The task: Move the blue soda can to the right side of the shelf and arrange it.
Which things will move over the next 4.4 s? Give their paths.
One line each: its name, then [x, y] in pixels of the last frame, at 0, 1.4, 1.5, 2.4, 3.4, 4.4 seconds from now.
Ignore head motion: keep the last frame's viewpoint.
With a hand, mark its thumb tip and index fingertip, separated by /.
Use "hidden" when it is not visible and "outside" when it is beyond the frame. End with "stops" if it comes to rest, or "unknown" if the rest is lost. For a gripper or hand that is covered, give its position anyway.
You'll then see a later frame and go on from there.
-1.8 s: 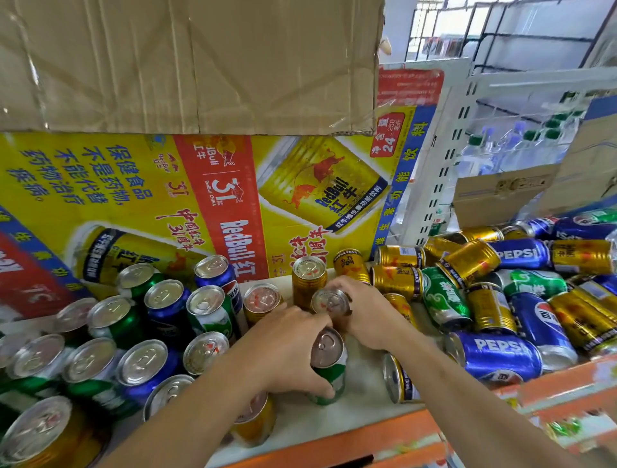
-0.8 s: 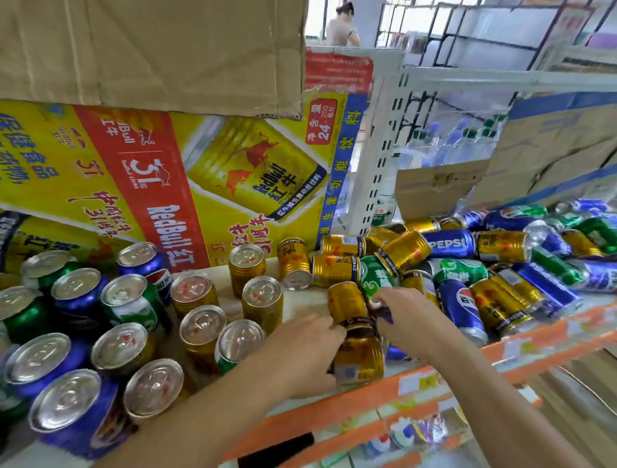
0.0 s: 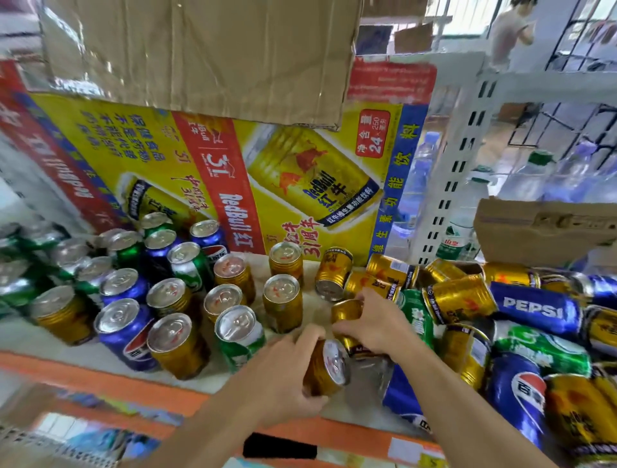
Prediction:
gold Red Bull can: [326, 367] [309, 342] stops
gold Red Bull can: [351, 326] [363, 342] stops
gold Red Bull can: [334, 272] [334, 276] [335, 276] [319, 280] [318, 260] [318, 260]
gold Red Bull can: [371, 286] [359, 284] [357, 284] [353, 264] [351, 283] [351, 283]
gold Red Bull can: [460, 299] [460, 299] [460, 299] [460, 299] [437, 306] [443, 299]
green Sprite can: [416, 315] [416, 315] [416, 315] [416, 315] [416, 315] [416, 327]
left hand: [334, 392]/[333, 330] [320, 287]/[346, 261] [323, 289]/[349, 267] [311, 252]/[315, 256] [382, 298]/[381, 269] [408, 355]/[420, 308]
right hand: [328, 323]/[351, 302] [376, 299]/[373, 276] [370, 301]/[370, 274] [346, 299]/[360, 267] [418, 275]/[420, 254] [433, 300]/[434, 276]

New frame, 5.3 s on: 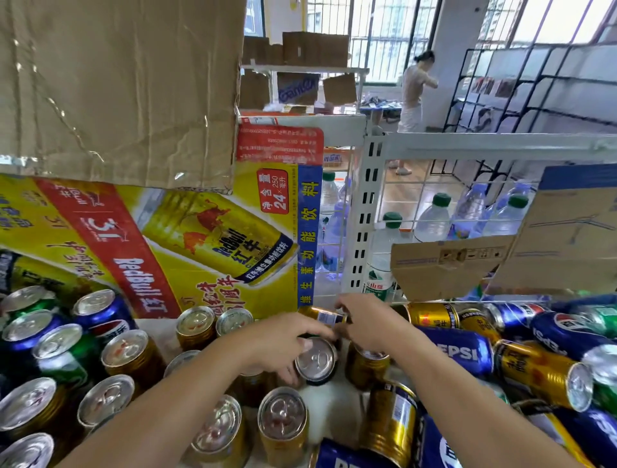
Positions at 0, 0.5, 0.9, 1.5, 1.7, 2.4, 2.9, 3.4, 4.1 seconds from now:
gold Red Bull can: [325, 317] [327, 321] [316, 327] [325, 324] [327, 325] [309, 312] [306, 316] [311, 312] [314, 322]
green Sprite can: [315, 360] [315, 363] [304, 365] [300, 361] [301, 361] [301, 358] [302, 358] [301, 357] [294, 354]
left hand: [309, 339]/[336, 333] [323, 371]/[329, 319] [309, 391]/[300, 346] [311, 387]/[302, 348] [314, 384]/[304, 344] [309, 385]/[296, 343] [310, 387]/[297, 343] [310, 389]/[299, 343] [351, 406]/[354, 362]
right hand: [335, 326]/[331, 304] [334, 346]/[328, 325] [327, 349]/[326, 332] [308, 323]/[311, 302] [323, 329]/[318, 297] [324, 319]/[304, 291] [316, 326]/[307, 298] [306, 322]/[305, 292] [385, 362]/[391, 367]

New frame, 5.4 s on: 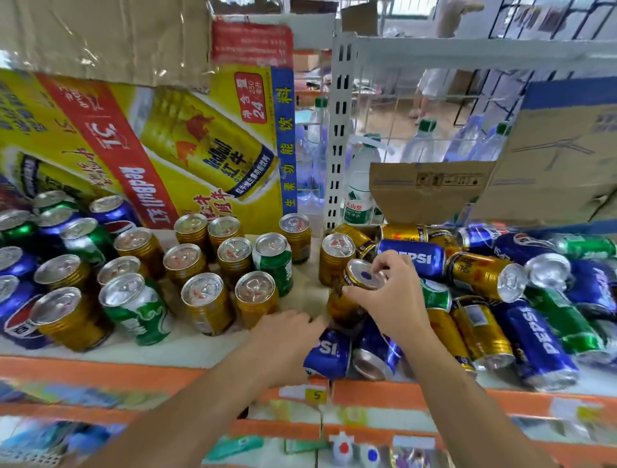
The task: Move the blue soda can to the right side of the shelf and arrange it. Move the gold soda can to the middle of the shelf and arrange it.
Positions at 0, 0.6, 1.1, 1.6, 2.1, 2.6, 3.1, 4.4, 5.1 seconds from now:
blue Pepsi can: [328, 354] [300, 311] [281, 308] [311, 318] [286, 317] [292, 319] stops
gold Red Bull can: [354, 291] [332, 315] [330, 294] [372, 267] [318, 278] [312, 278] [307, 277] hidden hidden
blue Pepsi can: [377, 349] [377, 349] [377, 349] [377, 349] [377, 349] [377, 349] [380, 345] [347, 293] [345, 298]
gold Red Bull can: [449, 340] [449, 340] [449, 340] [449, 340] [449, 340] [441, 339] [433, 339] [387, 325] [385, 326]
green Sprite can: [435, 294] [435, 294] [435, 294] [435, 294] [435, 294] [435, 294] [435, 294] [435, 294] [379, 292]
left hand: [314, 362]/[323, 321] [318, 346]/[296, 287] [311, 335]/[289, 276] [326, 349]/[316, 283] [291, 342]/[305, 275] [331, 305]/[334, 272] [405, 321]/[380, 287] [360, 300]/[372, 250] [362, 308]/[362, 259]
right hand: [344, 288]/[369, 275] [332, 328]/[339, 285] [335, 309]/[337, 286] [381, 269]/[359, 263] [310, 301]/[321, 263] [370, 289]/[376, 278] [412, 325]/[436, 301] [373, 336]/[372, 277] [377, 298]/[371, 262]

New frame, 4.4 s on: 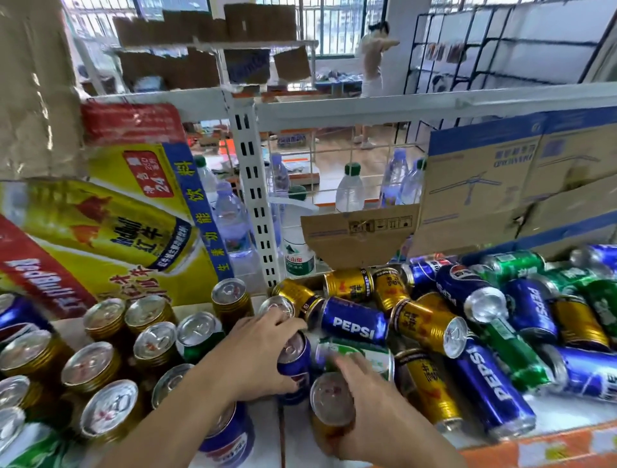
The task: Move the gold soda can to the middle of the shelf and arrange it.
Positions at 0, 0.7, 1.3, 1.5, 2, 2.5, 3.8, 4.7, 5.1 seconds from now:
blue Pepsi can: [294, 365] [291, 372] [292, 375] [291, 376] [291, 375] [290, 378] stops
green Sprite can: [357, 358] [328, 357] [320, 340] [323, 346] stops
blue Pepsi can: [354, 321] [354, 321] [354, 321] [354, 321] [338, 310] [356, 311] [357, 320] [363, 323] [363, 323]
gold Red Bull can: [298, 298] [298, 298] [298, 298] [298, 298] [298, 298] [298, 298] [313, 298] [321, 291] [317, 288]
gold Red Bull can: [428, 389] [428, 389] [428, 389] [428, 389] [428, 389] [428, 389] [428, 389] [363, 387] [369, 390]
left hand: [304, 379]/[311, 314] [305, 392]/[302, 327] [309, 378]/[300, 333] [308, 366]/[298, 337] [309, 364]/[300, 335] [308, 352]/[300, 336] [313, 298]/[291, 290] [330, 299]/[316, 284] [332, 302]/[319, 273]
right hand: [320, 425]/[314, 347] [326, 365]/[316, 322] [321, 318]/[312, 285] [322, 294]/[328, 296] [348, 336]/[335, 281] [347, 327]/[355, 269] [348, 333]/[340, 275] [359, 401]/[356, 359] [367, 408]/[370, 344]

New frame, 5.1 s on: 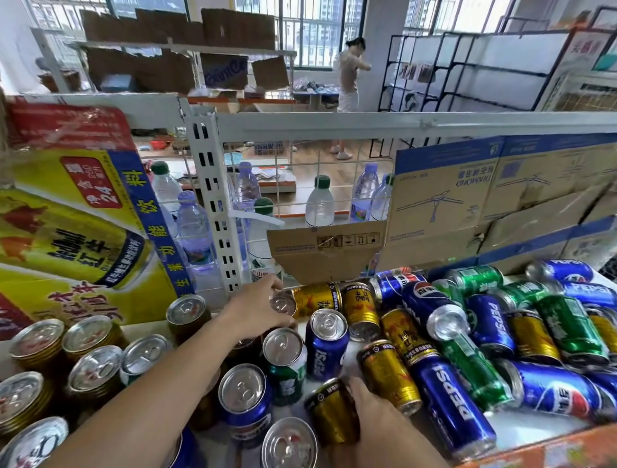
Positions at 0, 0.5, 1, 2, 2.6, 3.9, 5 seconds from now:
gold Red Bull can: [389, 375] [389, 375] [378, 364] [382, 361] [386, 351] [376, 376] [376, 376]
gold Red Bull can: [316, 298] [316, 298] [316, 298] [325, 297] [322, 284] hidden [310, 297]
gold Red Bull can: [361, 310] [361, 310] [361, 310] [361, 310] [361, 310] [364, 301] [355, 295]
gold Red Bull can: [407, 335] [407, 335] [407, 335] [407, 335] [407, 335] [407, 335] [396, 342]
left hand: [297, 320]/[285, 289] [316, 322]/[308, 305] [315, 324]/[309, 311] [309, 302]/[313, 282] [333, 287]/[318, 256] [384, 316]/[376, 303] [409, 346]/[387, 315]
right hand: [330, 434]/[336, 363] [321, 399]/[326, 341] [349, 362]/[356, 346] [367, 400]/[360, 340] [372, 354]/[376, 326] [417, 357]/[414, 345] [439, 410]/[447, 365]

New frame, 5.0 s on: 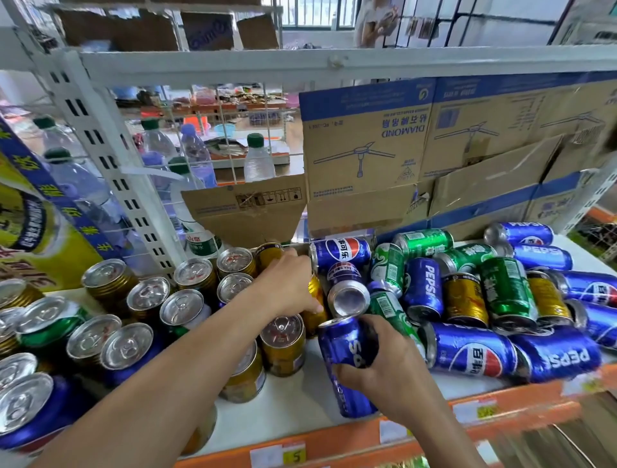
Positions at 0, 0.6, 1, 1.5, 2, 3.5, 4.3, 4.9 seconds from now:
gold Red Bull can: [269, 256] [269, 256] [269, 256] [269, 256] [269, 256] [292, 267] [284, 269] [284, 259]
gold Red Bull can: [313, 304] [308, 303] [304, 300] [299, 297] stops
blue Pepsi can: [349, 366] [348, 359] [304, 380] [270, 381] stops
blue Pepsi can: [346, 288] [346, 288] [346, 288] [346, 288] [327, 286] [339, 298] [340, 313] [340, 313]
left hand: [325, 308]/[309, 277] [317, 311]/[314, 279] [311, 306]/[308, 282] [272, 297]/[267, 281] [278, 289]/[268, 281] [296, 263]/[306, 249] [292, 248]/[292, 250] [307, 262]/[292, 232]
right hand: [334, 369]/[349, 325] [332, 385]/[349, 321] [286, 420]/[298, 345] [271, 382]/[272, 348] [325, 292]/[331, 275] [326, 313]/[326, 267] [325, 275]/[332, 274] [348, 266]/[342, 235]

